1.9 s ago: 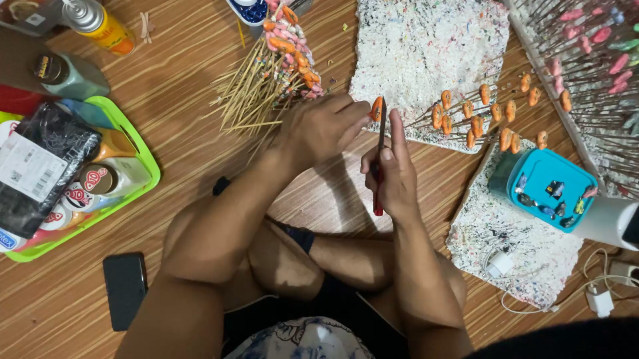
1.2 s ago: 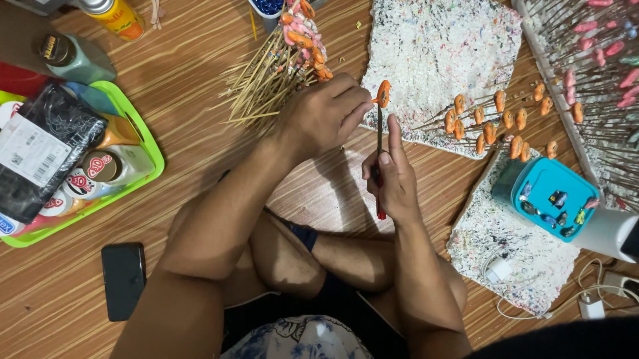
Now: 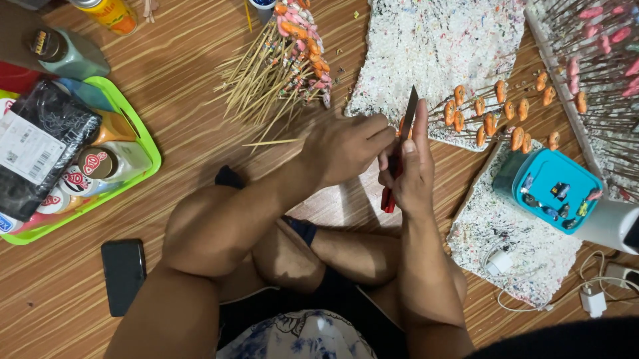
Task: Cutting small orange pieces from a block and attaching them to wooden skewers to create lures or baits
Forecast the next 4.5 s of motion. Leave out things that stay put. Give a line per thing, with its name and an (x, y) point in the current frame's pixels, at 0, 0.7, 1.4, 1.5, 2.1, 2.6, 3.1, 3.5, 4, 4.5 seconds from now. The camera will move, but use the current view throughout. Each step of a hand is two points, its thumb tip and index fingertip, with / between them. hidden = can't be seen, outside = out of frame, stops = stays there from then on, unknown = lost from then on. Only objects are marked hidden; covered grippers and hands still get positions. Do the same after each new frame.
red-handled utility knife: (399, 150) (387, 152) (381, 153) (381, 154) (390, 154) (396, 144) (385, 147) (382, 145) (390, 152) (381, 153)
orange lure on a wooden skewer: (402, 127) (394, 102) (385, 92) (385, 92) (390, 109) (393, 125) (396, 121) (392, 114) (389, 100) (391, 97)
left hand: (384, 140)/(383, 137) (373, 108)/(371, 105) (364, 98)/(368, 94) (364, 99)/(368, 96) (377, 114)/(372, 115) (386, 126)/(380, 122) (369, 118)/(367, 117) (362, 118)/(357, 122) (359, 110)/(359, 106) (359, 102)/(361, 97)
right hand: (411, 142)/(427, 102) (396, 144)/(410, 105) (391, 148)/(399, 107) (390, 147)/(400, 108) (400, 145)/(407, 104) (407, 133)/(414, 94) (394, 136)/(407, 100) (392, 137)/(405, 102) (400, 146)/(411, 108) (391, 148)/(399, 109)

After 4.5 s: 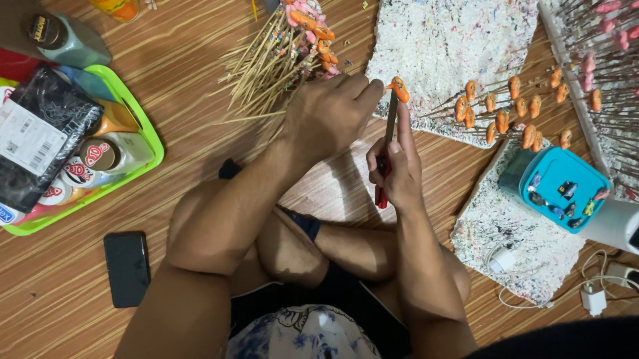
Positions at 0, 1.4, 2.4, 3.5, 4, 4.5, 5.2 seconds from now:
red-handled utility knife: (386, 148) (400, 139) (390, 147) (392, 150) (392, 149) (425, 136) (425, 138)
orange lure on a wooden skewer: (399, 90) (408, 123) (393, 92) (398, 86) (401, 99) (412, 124) (411, 129)
left hand: (366, 95)/(368, 90) (393, 139)/(386, 119) (359, 108)/(358, 109) (373, 101)/(376, 101) (370, 107)/(373, 108) (392, 137)/(395, 129) (396, 148)/(402, 134)
right hand: (397, 143)/(406, 103) (412, 128)/(428, 94) (399, 136)/(414, 98) (402, 138)/(410, 101) (401, 136)/(404, 100) (409, 129)/(409, 118) (412, 132)/(409, 117)

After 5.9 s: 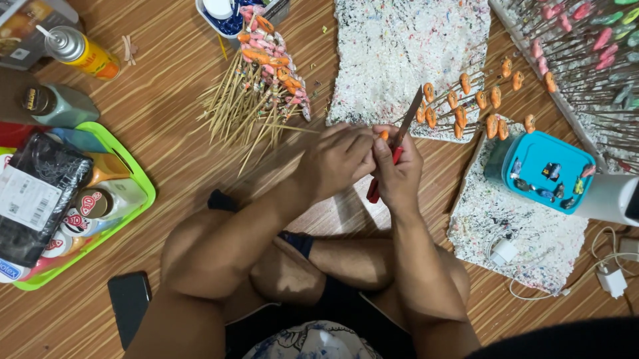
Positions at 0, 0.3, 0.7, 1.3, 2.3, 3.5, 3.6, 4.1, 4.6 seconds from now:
red-handled utility knife: (397, 145) (400, 149) (432, 142) (403, 146) (408, 144) (362, 160) (364, 157) (367, 156) (377, 155)
orange lure on a wooden skewer: (384, 136) (386, 141) (419, 132) (385, 145) (385, 144) (364, 116) (370, 129) (369, 134) (366, 126)
left hand: (373, 146)/(372, 140) (363, 146)/(363, 149) (337, 118)/(338, 116) (373, 158)/(371, 151) (370, 151)/(376, 133) (340, 122)/(337, 122) (349, 131)/(348, 129) stops
right hand: (374, 142)/(375, 129) (379, 145)/(380, 132) (424, 133)/(415, 123) (397, 141)/(385, 129) (398, 137)/(392, 126) (369, 149)/(372, 112) (374, 147)/(377, 111) (377, 145)/(378, 108) (389, 147)/(381, 110)

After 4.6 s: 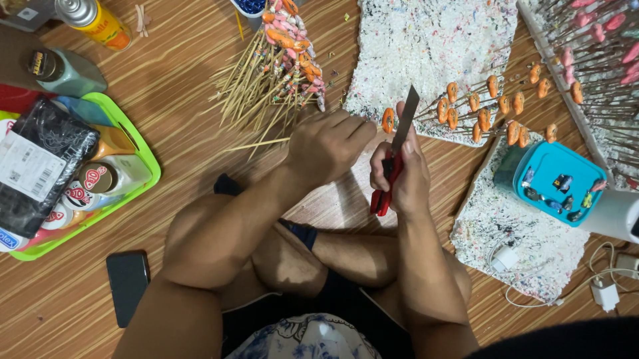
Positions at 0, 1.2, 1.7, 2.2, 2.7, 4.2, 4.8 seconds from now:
red-handled utility knife: (395, 152) (380, 154) (379, 154) (385, 153) (415, 147) (403, 138) (405, 137)
orange lure on a wooden skewer: (388, 121) hidden (389, 104) (385, 130) (403, 137) hidden hidden
left hand: (368, 127)/(370, 125) (365, 119)/(369, 115) (364, 120)/(365, 120) (372, 133)/(368, 129) (383, 150)/(376, 139) (261, 61)/(268, 64) (269, 55)/(263, 37)
right hand: (409, 145)/(403, 105) (390, 146)/(390, 108) (387, 146)/(391, 106) (395, 143)/(392, 104) (405, 139)/(401, 123) (379, 143)/(388, 117) (382, 143)/(391, 115)

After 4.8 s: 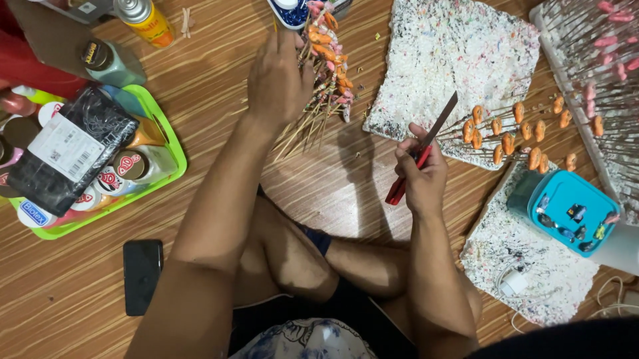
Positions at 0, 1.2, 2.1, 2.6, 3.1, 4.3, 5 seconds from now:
red-handled utility knife: (423, 150) (482, 152) (518, 155) (464, 150) (431, 152) (397, 171) (396, 171)
orange lure on a wooden skewer: (467, 131) (481, 124) (487, 131) (440, 131) (420, 137) (409, 109) (406, 106)
left hand: (303, 60)/(300, 44) (386, 154)/(394, 126) (381, 151)/(381, 136) (412, 141)/(425, 126) (397, 147)/(397, 142) (386, 122)/(389, 115) (385, 118)/(385, 114)
right hand: (400, 153)/(411, 127) (461, 132)/(486, 120) (488, 131)/(508, 128) (436, 136)/(445, 134) (442, 147)/(422, 126) (402, 166)/(412, 129) (402, 166)/(411, 130)

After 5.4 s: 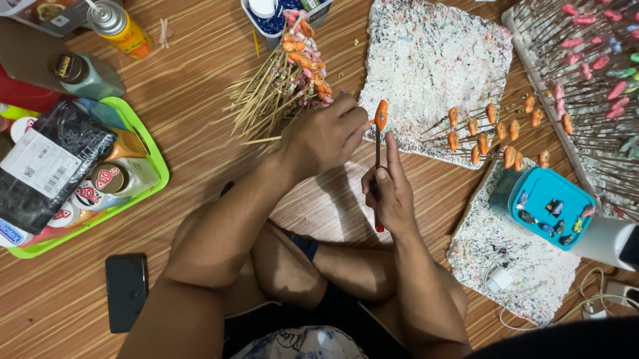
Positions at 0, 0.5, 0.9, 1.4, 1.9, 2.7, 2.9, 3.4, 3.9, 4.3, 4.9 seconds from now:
red-handled utility knife: (377, 177) (389, 165) (386, 164) (378, 164) (377, 166) (376, 169) (378, 169) (379, 173) (380, 175) (382, 171) (377, 168)
orange lure on a wooden skewer: (381, 115) (399, 139) (396, 139) (388, 133) (387, 133) (378, 119) (377, 121) (377, 123) (378, 124) (381, 128) (387, 137)
left hand: (360, 126)/(361, 125) (376, 155)/(372, 154) (376, 142)/(370, 145) (366, 132)/(357, 142) (360, 132)/(355, 137) (360, 132)/(348, 142) (358, 133)/(348, 145) (357, 132)/(347, 143) (359, 136)/(349, 143) (352, 143)/(352, 143) (359, 145)/(361, 143)
right hand: (384, 171)/(392, 134) (396, 156)/(411, 120) (395, 155)/(411, 120) (386, 157)/(403, 123) (384, 160)/(399, 126) (384, 162)/(394, 127) (383, 164)/(394, 127) (383, 168)/(393, 130) (384, 168)/(393, 130) (386, 164)/(395, 127) (385, 156)/(393, 122)

